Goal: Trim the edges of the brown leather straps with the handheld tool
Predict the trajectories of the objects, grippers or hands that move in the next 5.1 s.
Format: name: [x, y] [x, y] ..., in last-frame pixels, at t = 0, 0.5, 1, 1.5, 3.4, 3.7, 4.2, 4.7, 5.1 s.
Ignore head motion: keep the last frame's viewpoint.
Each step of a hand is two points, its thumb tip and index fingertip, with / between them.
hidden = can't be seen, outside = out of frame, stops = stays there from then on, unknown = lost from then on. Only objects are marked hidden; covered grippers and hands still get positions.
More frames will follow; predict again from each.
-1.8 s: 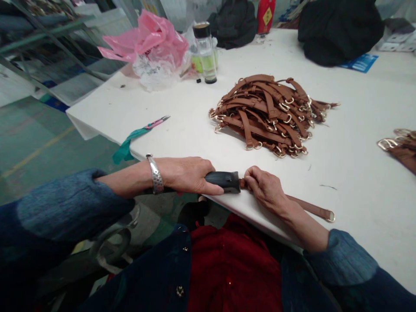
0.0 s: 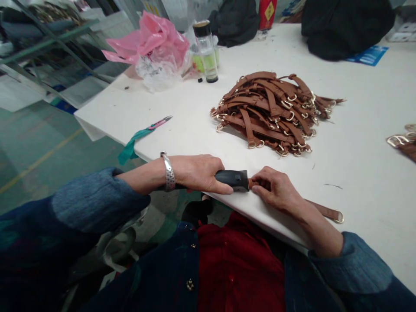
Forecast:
black handheld trimmer: [222, 179] [223, 179] [220, 178] [223, 179] hidden hidden hidden hidden [214, 170]
brown leather strap with buckle: [290, 198] [291, 199] [291, 203] [295, 207] hidden hidden [301, 204] [291, 202] [286, 201]
right hand: [255, 188]/[250, 186] [256, 186]/[251, 185] [265, 194]/[261, 188] [266, 195]/[262, 187] unknown

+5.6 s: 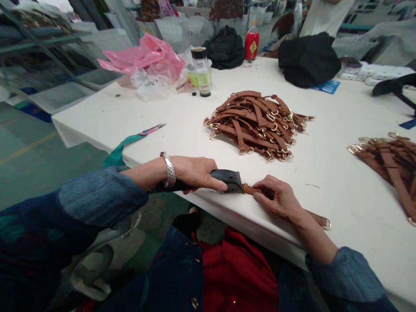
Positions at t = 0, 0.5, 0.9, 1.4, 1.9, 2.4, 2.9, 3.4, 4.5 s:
black handheld trimmer: [216, 177] [215, 176] [219, 176] [222, 177] [202, 174] [212, 194] [217, 193] [232, 188] [240, 185]
brown leather strap with buckle: [280, 203] [280, 203] [280, 203] [283, 204] [281, 205] [283, 212] stops
left hand: [227, 189]/[210, 188] [226, 187]/[211, 188] [230, 190]/[212, 188] [232, 191]/[214, 189] [213, 186]/[194, 190] [226, 209]/[206, 208] [230, 208]/[208, 205] [245, 204]/[222, 200] [251, 196]/[227, 197]
right hand: [258, 194]/[253, 190] [258, 195]/[252, 190] [259, 195]/[253, 191] [258, 194]/[253, 190] [258, 200]/[253, 199] [255, 210]/[252, 212] [257, 208]/[258, 204] [260, 210]/[260, 207] [261, 211]/[262, 207]

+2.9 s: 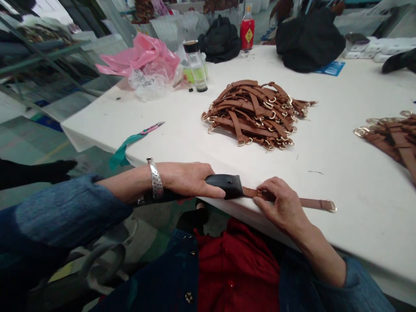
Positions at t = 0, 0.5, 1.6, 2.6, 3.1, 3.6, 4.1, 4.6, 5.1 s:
black handheld trimmer: [214, 183] [229, 178] [237, 174] [227, 181] [214, 173] [215, 169] [215, 176] [260, 183] [255, 186]
brown leather strap with buckle: [283, 199] [283, 198] [282, 199] [284, 200] [282, 199] [273, 194] [248, 188] [242, 185] [241, 184]
left hand: [227, 196]/[207, 196] [242, 192]/[220, 190] [248, 184]/[225, 187] [243, 193]/[219, 193] [227, 184]/[207, 189] [225, 179]/[206, 187] [225, 189]/[208, 193] [275, 197]/[245, 202] [267, 201]/[241, 200]
right hand: [257, 197]/[258, 193] [260, 198]/[260, 196] [262, 200]/[262, 196] [261, 200]/[262, 195] [263, 199]/[260, 192] [255, 193]/[253, 190] [265, 191]/[264, 181] [286, 202]/[278, 194] [286, 201]/[279, 195]

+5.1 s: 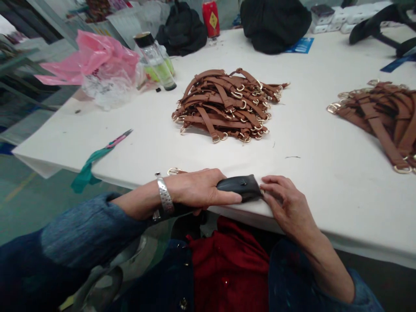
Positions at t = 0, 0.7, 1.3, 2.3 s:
black handheld trimmer: [230, 186] [235, 182] [230, 185] [222, 203]
brown leather strap with buckle: [220, 185] [221, 185] [216, 185] [258, 201]
left hand: [242, 201]/[219, 203] [247, 194]/[223, 199] [241, 200]/[223, 203] [234, 220]/[219, 220]
right hand: [267, 194]/[259, 189] [267, 194]/[259, 188] [262, 194]/[257, 187] [266, 205]/[259, 200]

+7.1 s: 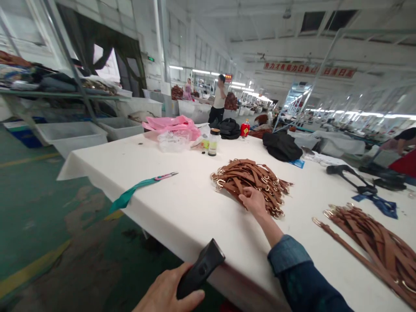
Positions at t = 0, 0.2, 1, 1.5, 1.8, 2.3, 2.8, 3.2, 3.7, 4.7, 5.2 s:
black handheld trimmer: [198, 272] [197, 272] [195, 252] [210, 232] [217, 231] [222, 230] [221, 231] [222, 231] [230, 229] [224, 230] [207, 218]
brown leather strap with buckle: [240, 191] [248, 195] [261, 252] [261, 239] [262, 237] [264, 240] [264, 241] [265, 240] [265, 238] [264, 240] [266, 245]
left hand: [200, 290]/[198, 271] [202, 290]/[200, 281] [200, 269]/[195, 265] [218, 243]/[205, 244] [225, 242]/[212, 245] [231, 240]/[215, 240] [229, 242]/[213, 240] [230, 243]/[213, 241] [237, 242]/[222, 238] [233, 243]/[218, 238] [216, 228]/[198, 235]
right hand: [240, 196]/[242, 194] [246, 191]/[247, 193] [284, 259]/[282, 259] [247, 233]/[241, 225] [249, 231]/[244, 233] [247, 232]/[243, 233] [248, 232]/[243, 233] [243, 229]/[243, 232] [245, 231]/[243, 231] [246, 231]/[243, 232] [248, 240]/[244, 240]

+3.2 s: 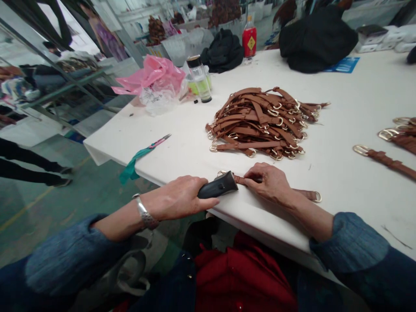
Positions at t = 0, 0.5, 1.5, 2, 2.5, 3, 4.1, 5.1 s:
black handheld trimmer: [213, 188] [222, 184] [215, 186] [189, 180] [197, 192] [198, 190] [205, 190] [234, 179]
brown leather strap with buckle: [270, 187] [271, 185] [270, 187] [271, 192] [269, 192] [271, 193] [279, 201] [285, 193]
left hand: [220, 200]/[207, 197] [229, 198]/[216, 193] [223, 199]/[211, 194] [197, 190]/[185, 196] [206, 202]/[194, 207] [206, 200]/[196, 205] [215, 201]/[200, 205] [245, 192]/[223, 192]
right hand: [242, 179]/[246, 181] [247, 180]/[245, 180] [248, 180]/[245, 181] [250, 188]/[246, 189] [237, 190]/[235, 192] [239, 187]/[237, 186] [251, 195]/[245, 187] [263, 193]/[258, 191]

